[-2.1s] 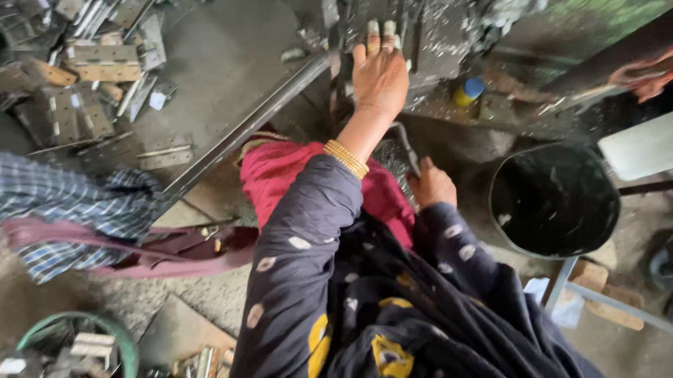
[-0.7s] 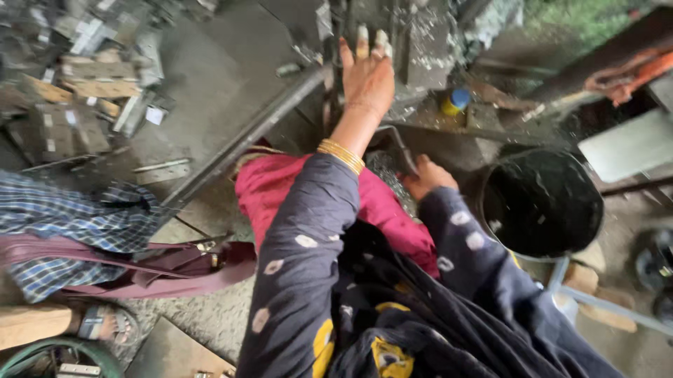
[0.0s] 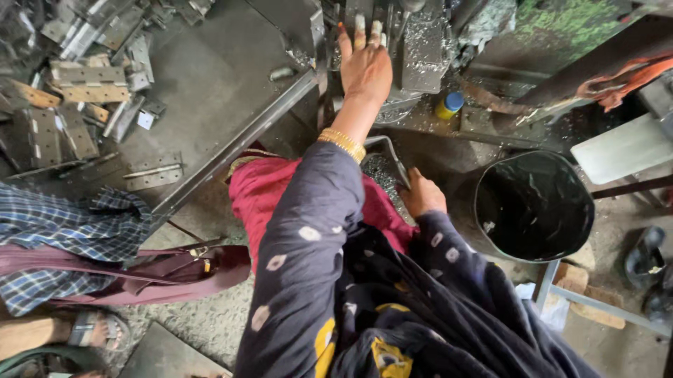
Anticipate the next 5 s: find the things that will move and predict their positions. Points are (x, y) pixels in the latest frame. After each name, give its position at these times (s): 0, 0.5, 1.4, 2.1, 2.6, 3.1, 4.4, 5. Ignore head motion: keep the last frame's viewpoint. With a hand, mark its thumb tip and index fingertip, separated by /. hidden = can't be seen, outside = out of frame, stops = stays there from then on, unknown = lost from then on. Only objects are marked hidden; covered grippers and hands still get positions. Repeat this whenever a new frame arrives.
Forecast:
bent metal machine lever: (397, 162) (405, 150) (405, 141) (398, 162) (400, 153) (395, 164) (384, 147) (384, 147)
steel hinge: (372, 23) (381, 1) (377, 65) (373, 62) (371, 40) (363, 26) hidden hidden
steel hinge: hidden hidden hidden hidden hidden hidden (96, 90) (179, 104)
left hand: (381, 53)/(381, 29) (391, 23)/(390, 4) (392, 101)/(378, 78) (391, 87)/(379, 65) (379, 66)/(378, 44) (378, 62)/(372, 49) (129, 109)/(74, 91) (188, 113)/(180, 94)
right hand: (396, 182)/(413, 171) (397, 178)/(414, 168) (414, 144)/(425, 129) (398, 182)/(417, 172) (396, 182)/(416, 170) (400, 183)/(413, 165) (419, 135)/(428, 130) (414, 163)/(419, 139)

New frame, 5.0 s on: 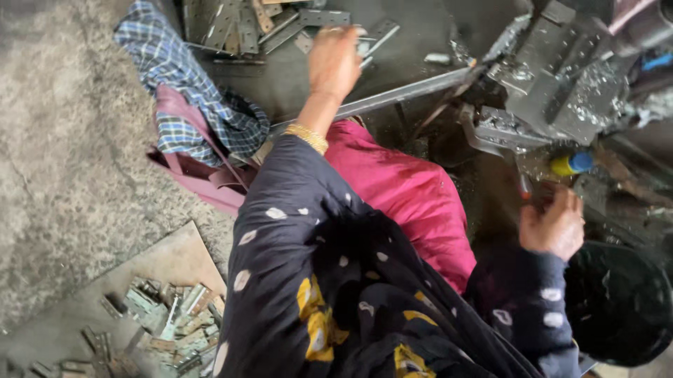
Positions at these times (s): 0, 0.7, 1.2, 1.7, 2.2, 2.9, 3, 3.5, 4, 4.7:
bent metal machine lever: (518, 176) (523, 182) (524, 185) (524, 185) (519, 191) (511, 195) (504, 198) (504, 196) (496, 200) (531, 188)
steel hinge: (352, 44) (542, 94) (557, 102) (553, 109) (547, 112) (561, 81) (557, 84) (557, 76) (556, 70) (542, 127)
left hand: (355, 55)/(359, 35) (536, 113)/(552, 76) (552, 120)/(544, 96) (527, 124)/(532, 111) (547, 111)/(552, 88) (558, 117)/(555, 88) (551, 122)/(549, 93) (548, 114)/(551, 97) (542, 107)/(556, 81) (523, 144)/(529, 124)
right hand: (532, 205)/(553, 186) (507, 208)/(528, 197) (500, 207)/(530, 194) (497, 206)/(526, 198) (493, 208)/(522, 202) (490, 214)/(509, 213) (488, 218)/(504, 220) (484, 216)/(502, 216) (478, 225)/(500, 222) (536, 196)/(572, 186)

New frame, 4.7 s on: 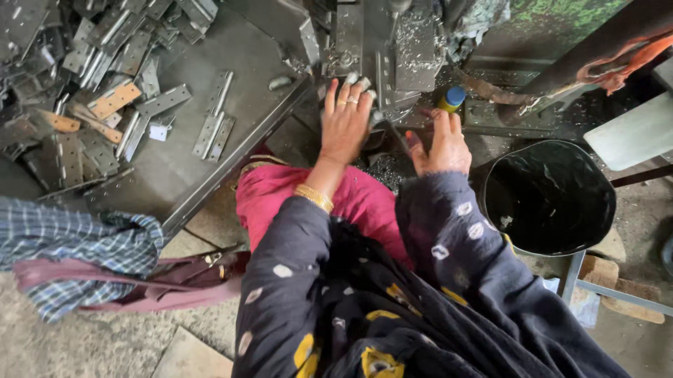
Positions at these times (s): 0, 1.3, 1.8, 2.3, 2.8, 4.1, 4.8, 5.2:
bent metal machine lever: (400, 139) (401, 141) (402, 143) (399, 166) (400, 154) (400, 154) (400, 137) (402, 157)
steel hinge: (383, 82) (368, 40) (370, 27) (364, 24) hidden hidden hidden hidden
steel hinge: (220, 92) (220, 92) (220, 92) (220, 92) (193, 88) (411, 122) (376, 64) (367, 44)
left hand: (377, 104)/(372, 85) (386, 70)/(376, 50) (378, 57)/(375, 34) (376, 43)/(371, 19) (216, 108)/(177, 96) (403, 110)/(398, 95) (391, 92)/(370, 62) (383, 80)/(371, 66)
right hand: (412, 140)/(432, 116) (400, 168)/(421, 157) (399, 171)/(420, 158) (400, 174)/(417, 161) (418, 128)/(429, 104) (429, 137)/(425, 108) (398, 152)/(418, 121) (405, 187)/(418, 173)

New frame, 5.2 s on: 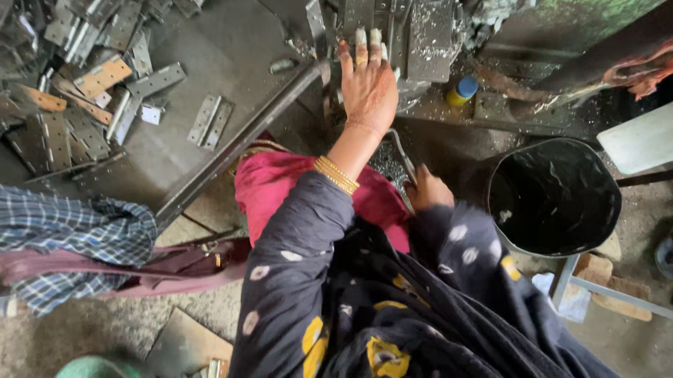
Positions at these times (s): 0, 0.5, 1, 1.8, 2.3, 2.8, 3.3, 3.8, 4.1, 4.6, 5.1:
bent metal machine lever: (404, 156) (406, 158) (404, 140) (406, 152) (404, 131) (404, 131) (402, 156) (405, 151) (401, 151) (402, 158) (399, 146)
steel hinge: (376, 40) (380, 33) (377, 18) (380, 13) (389, 62) (378, 64) (373, 46) (376, 38) (369, 25) (370, 34) hidden
left hand: (388, 77)/(377, 63) (393, 65)/(387, 36) (387, 49)/(385, 26) (389, 30)/(387, 11) (385, 82)/(383, 55) (377, 86)/(374, 72) (387, 74)/(381, 58) (383, 68)/(382, 50) (379, 61)/(377, 37) (377, 64)/(374, 41) (345, 69)/(342, 46)
right hand: (405, 186)/(418, 173) (404, 179)/(425, 161) (401, 167)/(421, 144) (396, 179)/(416, 158) (420, 122)/(442, 93) (417, 129)/(433, 102) (399, 179)/(417, 170) (400, 176)/(421, 161) (398, 177)/(411, 165) (398, 179)/(417, 164) (407, 164)/(423, 146)

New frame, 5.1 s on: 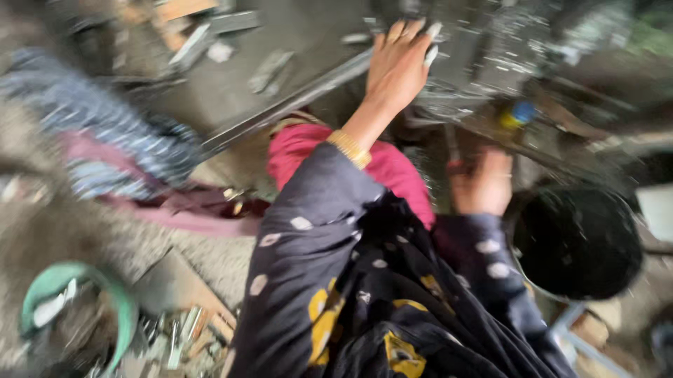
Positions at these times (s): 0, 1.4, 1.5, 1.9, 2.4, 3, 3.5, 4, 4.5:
bent metal machine lever: (452, 145) (456, 124) (458, 124) (470, 126) (460, 134) (447, 152) (453, 149) (453, 143) (463, 133)
steel hinge: (271, 72) (271, 72) (271, 72) (281, 67) (468, 64) (460, 31) (464, 22) (464, 12) (478, 61)
left hand: (422, 52)/(427, 27) (253, 55)/(234, 46) (246, 53)/(200, 39) (274, 60)/(265, 41) (454, 96)/(441, 77) (454, 68)/(454, 48) (448, 62)/(454, 55) (461, 42)/(463, 26) (452, 101)/(450, 64)
right hand: (454, 165)/(477, 151) (461, 149)/(477, 136) (462, 150)/(479, 136) (467, 145)/(486, 135) (459, 158)/(471, 143) (443, 179)/(462, 170) (441, 172)/(460, 161) (441, 176)/(457, 164) (470, 140)/(500, 119)

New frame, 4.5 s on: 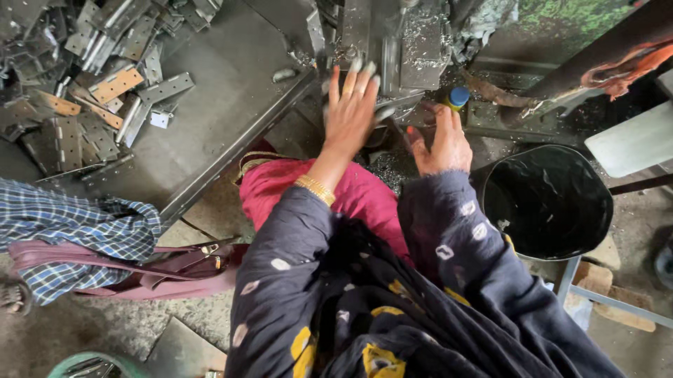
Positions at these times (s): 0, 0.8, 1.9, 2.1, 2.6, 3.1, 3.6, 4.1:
bent metal machine lever: (401, 136) (401, 136) (405, 142) (401, 155) (394, 141) (365, 132) stops
steel hinge: (390, 65) (379, 46) (374, 30) (374, 25) (354, 10) hidden hidden hidden
steel hinge: (166, 88) (166, 88) (166, 88) (166, 88) (166, 88) (157, 87) (263, 75) (437, 126)
left hand: (390, 103)/(378, 71) (392, 85)/(384, 58) (379, 61)/(379, 47) (383, 52)/(381, 30) (367, 31)/outside (164, 81)/(155, 67) (268, 82)/(263, 73) (425, 122)/(417, 96)
right hand: (415, 135)/(435, 109) (412, 132)/(428, 108) (405, 170)/(423, 157) (400, 177)/(417, 160) (398, 173)/(415, 155) (429, 121)/(438, 97) (396, 131)/(404, 105) (445, 145)/(445, 123)

